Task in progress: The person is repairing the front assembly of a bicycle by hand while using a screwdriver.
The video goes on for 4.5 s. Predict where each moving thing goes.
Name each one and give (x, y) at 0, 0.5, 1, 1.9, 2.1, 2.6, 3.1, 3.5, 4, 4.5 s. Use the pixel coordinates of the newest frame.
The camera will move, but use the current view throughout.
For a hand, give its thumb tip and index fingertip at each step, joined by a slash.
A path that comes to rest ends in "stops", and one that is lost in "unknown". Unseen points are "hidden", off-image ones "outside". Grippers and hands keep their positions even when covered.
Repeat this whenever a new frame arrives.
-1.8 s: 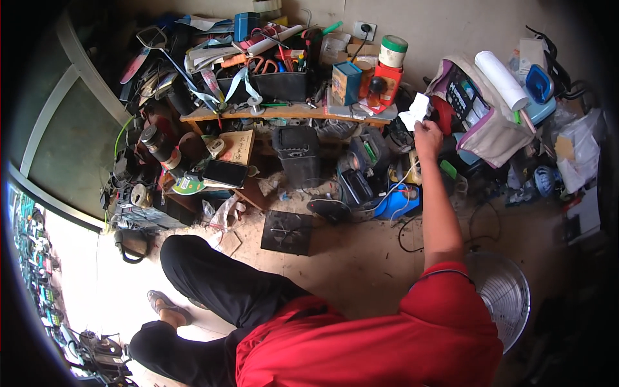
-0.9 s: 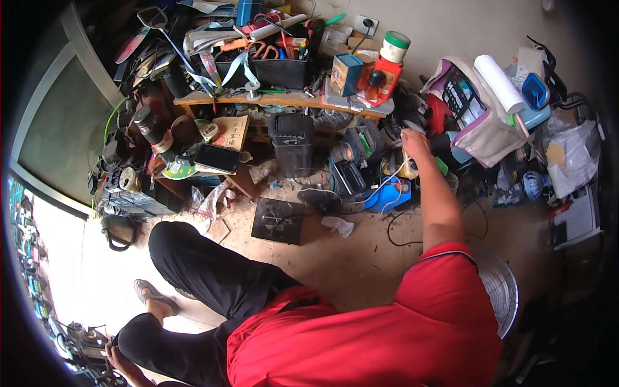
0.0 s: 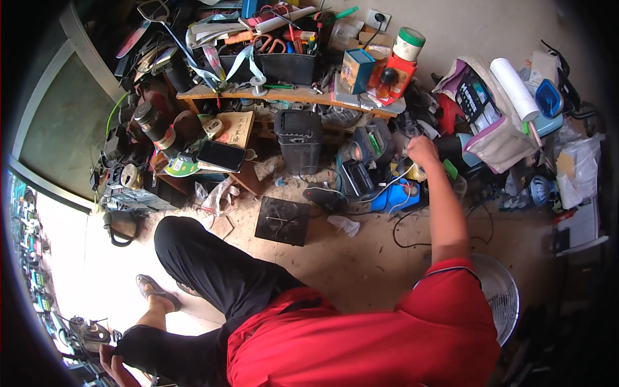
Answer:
white zip tie: hidden hidden hidden (408, 132) (417, 127) (124, 172) (132, 383) (123, 382) (114, 381) (107, 379)
left hand: (116, 353)/(115, 356) (119, 357)/(118, 360) (124, 364)/(119, 362) (147, 371)/(144, 373) (151, 377)/(148, 381) outside outside unknown
right hand: (411, 145)/(411, 145) (407, 142)/(407, 141) (404, 141)/(404, 139) (415, 119)/(418, 118) (431, 107)/(433, 106) (124, 129)/(124, 109) (108, 378)/(107, 385) unknown

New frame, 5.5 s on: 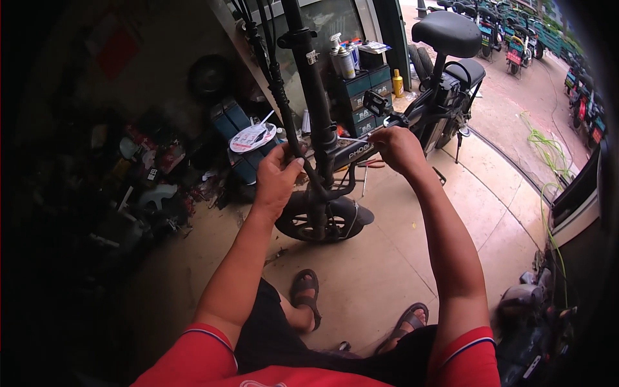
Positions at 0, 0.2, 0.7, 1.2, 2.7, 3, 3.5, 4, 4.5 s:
white zip tie: (358, 139) (356, 143) (354, 124) (345, 112) (383, 96) (383, 100) (390, 99) (386, 96) (359, 89)
left hand: (301, 159)/(301, 148) (305, 157)/(306, 141) (316, 154)/(311, 135) (296, 121)/(307, 111) (294, 113)/(307, 109) (294, 113)/(309, 109) (298, 110)/(310, 106) (304, 106)/(313, 102) (300, 111)/(307, 105)
right hand: (378, 143)/(371, 139) (375, 145)/(368, 142) (375, 133)/(369, 126) (367, 117)/(363, 111) (413, 83)/(408, 78) (403, 88)/(396, 85) (412, 89)/(407, 86) (407, 90)/(399, 86) (367, 87)/(363, 86)

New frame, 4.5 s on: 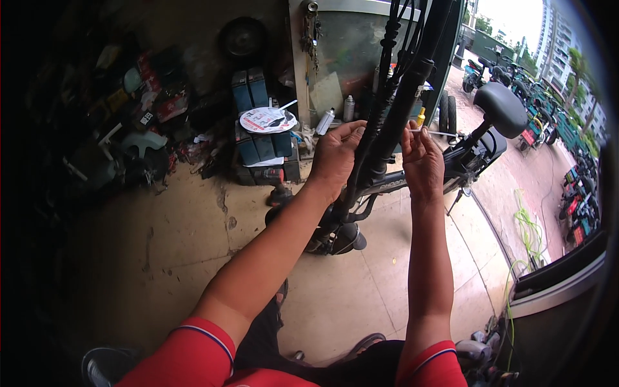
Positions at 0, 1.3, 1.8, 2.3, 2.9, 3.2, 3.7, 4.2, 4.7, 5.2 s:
white zip tie: (424, 132) (413, 176) (416, 175) (416, 176) (417, 177) hidden hidden hidden hidden hidden
left hand: (365, 128)/(370, 124) (386, 181)/(389, 172) (389, 171)/(390, 164) (392, 170)/(391, 162) (394, 171)/(393, 165) (399, 170)/(398, 164) stops
right hand: (426, 131)/(420, 127) (403, 159)/(403, 147) (403, 162)/(402, 148) (401, 162)/(400, 148) (402, 162)/(401, 148) (400, 171)/(399, 150) (401, 174)/(399, 155) (408, 172)/(403, 160) stops

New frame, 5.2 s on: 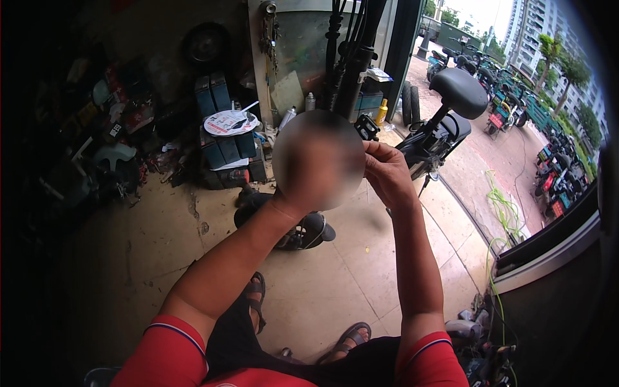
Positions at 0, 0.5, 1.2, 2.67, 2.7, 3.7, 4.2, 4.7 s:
white zip tie: hidden hidden hidden (342, 157) (343, 157) (331, 154) (326, 148) (302, 154)
left hand: (349, 154)/(349, 149) (350, 156)/(350, 150) (347, 162)/(357, 154) (330, 158)/(323, 136) (330, 159)/(324, 137) (329, 157)/(325, 144) (340, 159)/(331, 115) (336, 158)/(329, 117)
right hand: (363, 154)/(355, 146) (357, 153)/(353, 146) (357, 156)/(353, 159) (355, 161)/(357, 163) (355, 161)/(358, 163) (340, 167)/(342, 170) (339, 156)/(332, 159) (310, 172)/(314, 166)

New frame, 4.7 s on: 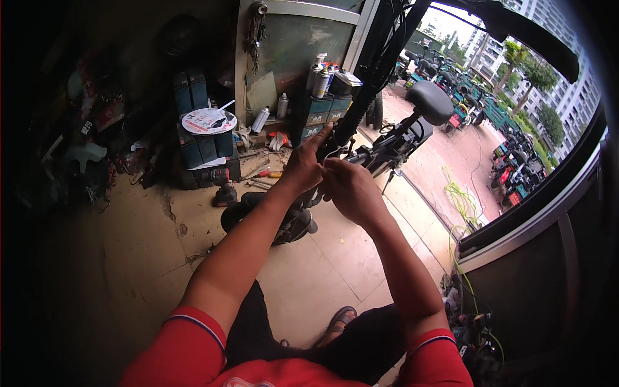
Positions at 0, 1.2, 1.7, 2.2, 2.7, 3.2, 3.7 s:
white zip tie: (328, 158) hidden hidden hidden (343, 152) (349, 175) (349, 175)
right hand: (326, 172)/(324, 166) (339, 375)/(342, 378) outside outside (373, 384)/(366, 380) (448, 341)/(437, 332) (384, 266)/(385, 258)

